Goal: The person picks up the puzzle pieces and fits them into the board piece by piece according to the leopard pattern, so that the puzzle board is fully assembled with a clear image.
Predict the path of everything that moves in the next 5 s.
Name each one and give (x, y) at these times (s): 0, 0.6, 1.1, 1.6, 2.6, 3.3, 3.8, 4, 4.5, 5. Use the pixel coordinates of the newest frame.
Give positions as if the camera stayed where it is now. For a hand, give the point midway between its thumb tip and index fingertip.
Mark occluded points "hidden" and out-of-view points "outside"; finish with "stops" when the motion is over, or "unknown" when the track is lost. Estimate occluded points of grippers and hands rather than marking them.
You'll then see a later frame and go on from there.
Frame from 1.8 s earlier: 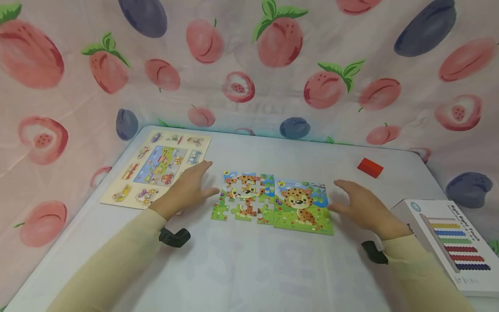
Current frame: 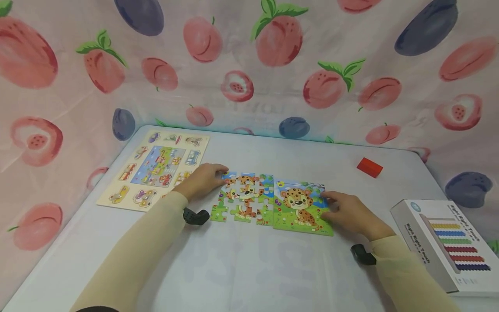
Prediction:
puzzle piece with sky and bee: (230, 179) (230, 178) (227, 176) (234, 175) (270, 185) (279, 187) stops
left hand: (230, 176) (229, 176) (227, 176) (234, 176) (272, 185) (281, 188) stops

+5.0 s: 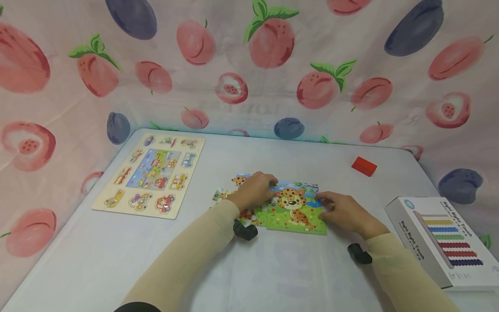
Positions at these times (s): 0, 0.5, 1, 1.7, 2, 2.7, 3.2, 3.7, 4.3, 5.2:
left hand: (279, 188) (279, 189) (274, 183) (253, 176) (246, 176) (243, 176) stops

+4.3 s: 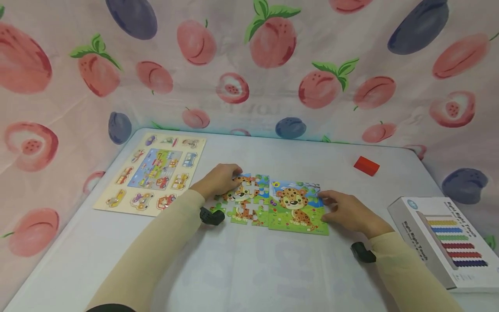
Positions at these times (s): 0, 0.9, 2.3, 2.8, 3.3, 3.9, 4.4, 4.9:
puzzle piece with leopard forehead: (246, 180) (244, 178) (276, 186) (286, 186) (290, 187) (295, 189) stops
left hand: (242, 177) (241, 174) (276, 184) (283, 187) (288, 188) (292, 188) stops

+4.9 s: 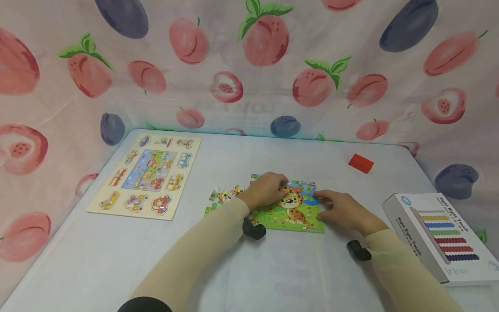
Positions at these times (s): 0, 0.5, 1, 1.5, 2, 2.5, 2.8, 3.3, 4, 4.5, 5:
left hand: (289, 187) (288, 186) (289, 187) (287, 186) (272, 177) (259, 174) (256, 176) stops

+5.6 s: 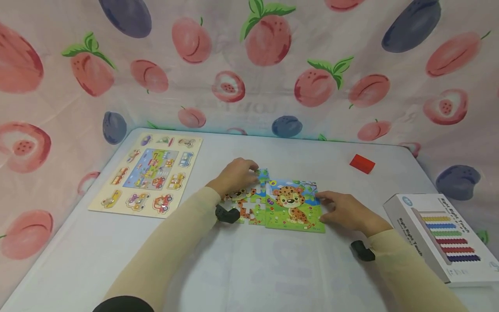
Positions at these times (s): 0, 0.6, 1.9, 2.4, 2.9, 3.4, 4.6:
puzzle piece with sky and trees: (263, 176) (287, 182) (309, 190) stops
left hand: (260, 173) (284, 180) (304, 189) stops

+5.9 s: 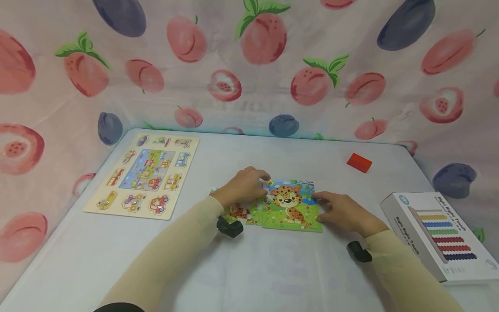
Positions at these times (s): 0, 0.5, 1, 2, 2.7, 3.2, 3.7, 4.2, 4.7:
left hand: (270, 185) (248, 187) (229, 190) (214, 191) stops

